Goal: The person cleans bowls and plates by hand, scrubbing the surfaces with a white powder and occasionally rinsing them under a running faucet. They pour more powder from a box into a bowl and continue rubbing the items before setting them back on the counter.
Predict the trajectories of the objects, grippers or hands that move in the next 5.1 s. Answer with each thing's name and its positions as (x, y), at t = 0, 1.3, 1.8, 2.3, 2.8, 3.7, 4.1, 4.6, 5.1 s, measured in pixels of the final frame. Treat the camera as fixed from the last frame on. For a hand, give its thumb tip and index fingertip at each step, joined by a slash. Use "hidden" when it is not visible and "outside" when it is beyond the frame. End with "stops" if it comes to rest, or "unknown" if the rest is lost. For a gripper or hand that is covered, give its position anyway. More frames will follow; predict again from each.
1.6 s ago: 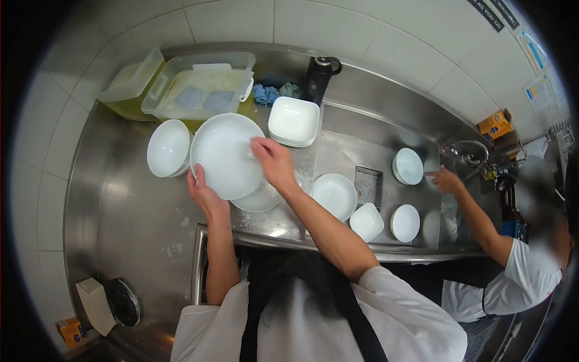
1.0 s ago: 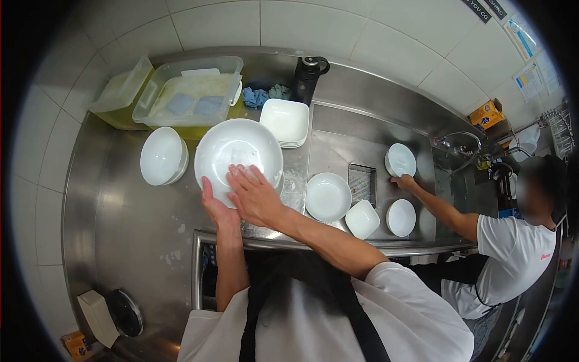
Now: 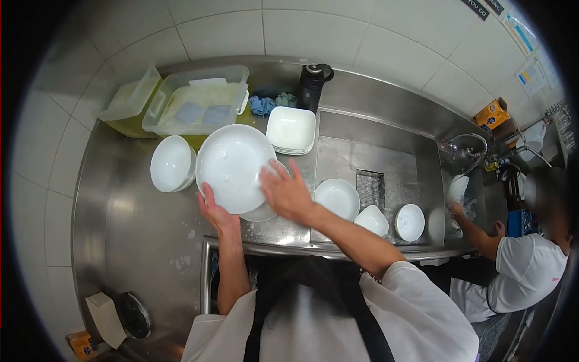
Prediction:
white shallow round bowl: (236, 168) (239, 157) (383, 184) (401, 167) stops
white shallow round bowl: (261, 207) (261, 207) (261, 207) (263, 185) (267, 188) (262, 200) (265, 194) (266, 195) (267, 190)
small white scrubbing wad: hidden hidden (381, 209) (383, 180) hidden hidden hidden hidden hidden
left hand: (203, 179)/(206, 169) (205, 174)/(204, 167) (246, 176)/(230, 162) (237, 191)/(228, 193) (246, 198)/(236, 190) (241, 206)/(238, 201) (240, 204)/(243, 198) (240, 202)/(237, 198) (244, 199)/(240, 193)
right hand: (264, 188)/(261, 170) (291, 179)/(289, 183) (383, 201)/(381, 201) (387, 172)/(384, 173) (278, 203)/(277, 195) (262, 228)/(258, 214) (266, 219)/(260, 206) (283, 202)/(280, 189) (259, 205)/(254, 192)

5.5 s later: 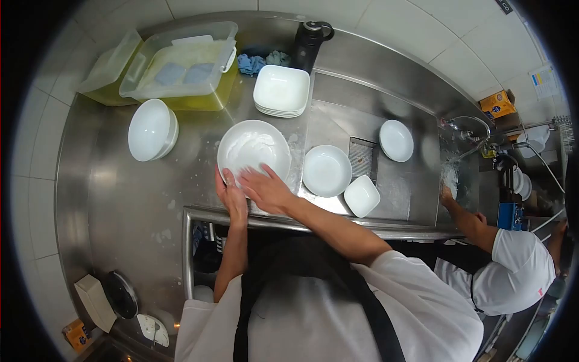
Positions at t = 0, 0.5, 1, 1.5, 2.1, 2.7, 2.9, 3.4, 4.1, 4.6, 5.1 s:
white shallow round bowl: (254, 156) (255, 158) (253, 157) (251, 156) (255, 157) (253, 161) (256, 162) (252, 163) (248, 164) stops
left hand: (227, 165)/(223, 157) (225, 165)/(223, 158) (223, 164)/(222, 158) (223, 162)/(223, 155) (226, 161)/(223, 154) (220, 163)/(224, 155) (223, 163)/(225, 156) (219, 158)/(222, 152) (215, 156)/(216, 153) (210, 163)/(216, 158) (214, 162)/(216, 156)
right hand: (249, 188)/(241, 174) (267, 177)/(261, 165) (245, 185)/(238, 172) (257, 165)/(256, 152) (267, 157)/(264, 144) (243, 192)/(234, 180) (270, 194)/(263, 185) (274, 182)/(266, 169) (259, 203)/(259, 193) (255, 195)/(245, 185) (262, 190)/(256, 176)

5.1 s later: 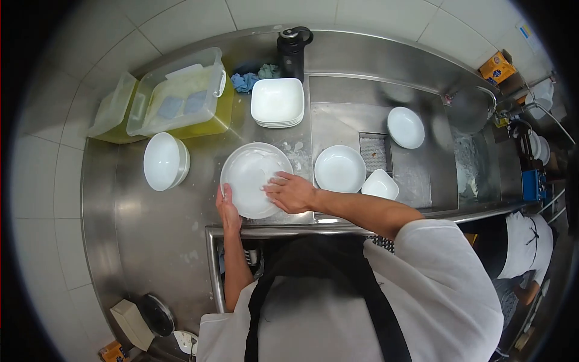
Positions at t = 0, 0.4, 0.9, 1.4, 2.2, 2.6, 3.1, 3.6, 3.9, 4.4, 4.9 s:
white shallow round bowl: (257, 180) (249, 173) (259, 172) (259, 173) (244, 161) (251, 166) (256, 153) (236, 176) (261, 180) (388, 145) (408, 137)
small white scrubbing wad: hidden hidden hidden hidden hidden hidden (247, 183) (374, 145) (406, 139) (412, 179) (410, 167)
left hand: (226, 182)/(227, 176) (221, 177)/(214, 167) (229, 177)/(228, 167) (229, 180)/(230, 172) (214, 174)/(214, 168) (218, 175)/(232, 164) (227, 158)/(223, 149) (204, 183)/(214, 172) (228, 188)/(235, 178) (375, 136)/(370, 133) (400, 125)/(394, 121)
right hand: (275, 201)/(267, 189) (264, 191)/(266, 170) (256, 167)/(255, 152) (254, 202)/(249, 188) (250, 201)/(250, 189) (277, 190)/(280, 179) (253, 172)/(246, 178) (385, 128)/(374, 129) (413, 118)/(402, 128) (412, 166)/(407, 172) (424, 153)/(419, 158)

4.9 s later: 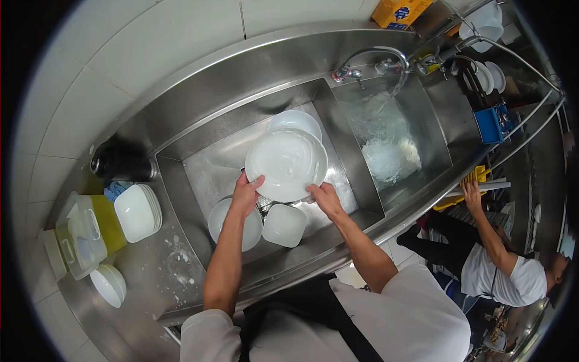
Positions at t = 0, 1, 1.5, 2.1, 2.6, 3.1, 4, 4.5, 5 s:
white shallow round bowl: (286, 165) (293, 137) stops
white shallow round bowl: (234, 224) (234, 203) (176, 247) (158, 270) stops
small white scrubbing wad: (292, 212) (297, 172) (244, 236) hidden hidden hidden hidden hidden hidden
left hand: (259, 170)/(257, 160) (220, 210)/(220, 201) (157, 268)/(150, 259) (146, 283)/(148, 276) (148, 283)/(150, 281) (155, 288)/(163, 291) outside outside outside
right hand: (308, 184)/(306, 188) (298, 157)/(295, 162) (254, 216)/(239, 222) (163, 288)/(153, 273) (166, 300)/(157, 286) (163, 286)/(155, 272) (171, 294)/(167, 282) (177, 250)/(168, 247) (172, 251)/(170, 238)

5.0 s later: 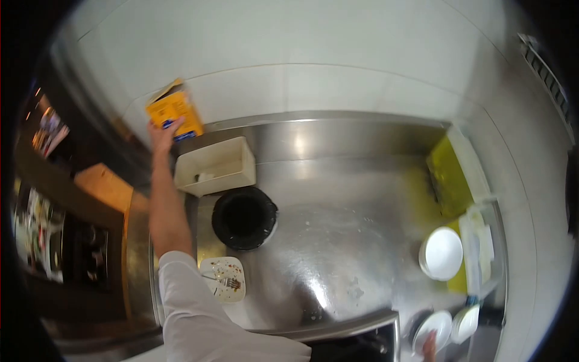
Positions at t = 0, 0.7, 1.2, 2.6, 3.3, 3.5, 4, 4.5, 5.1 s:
orange baking soda box: (175, 113) (388, 283) (449, 338) (266, 254) (181, 164) (171, 151) (155, 129) stops
left hand: (183, 113)/(165, 111) (385, 276)/(384, 259) (449, 335)/(460, 317) (257, 224)/(230, 214) unknown
right hand: (427, 331)/(431, 326) (429, 341)/(430, 339) outside/(430, 358) (424, 337)/(429, 331) unknown

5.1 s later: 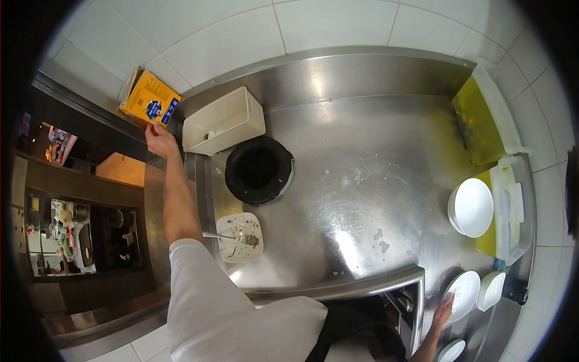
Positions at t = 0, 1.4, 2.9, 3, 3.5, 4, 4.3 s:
orange baking soda box: (150, 100) (149, 90) (261, 168) stops
left hand: (157, 122)/(150, 123) (168, 88)/(153, 85) (463, 279)/(466, 275) stops
right hand: (449, 294)/(451, 292) (444, 307)/(450, 302) (455, 300)/(459, 292) (447, 306)/(450, 297) (455, 307)/(458, 299) (449, 303)/(451, 294) (447, 303)/(452, 294)

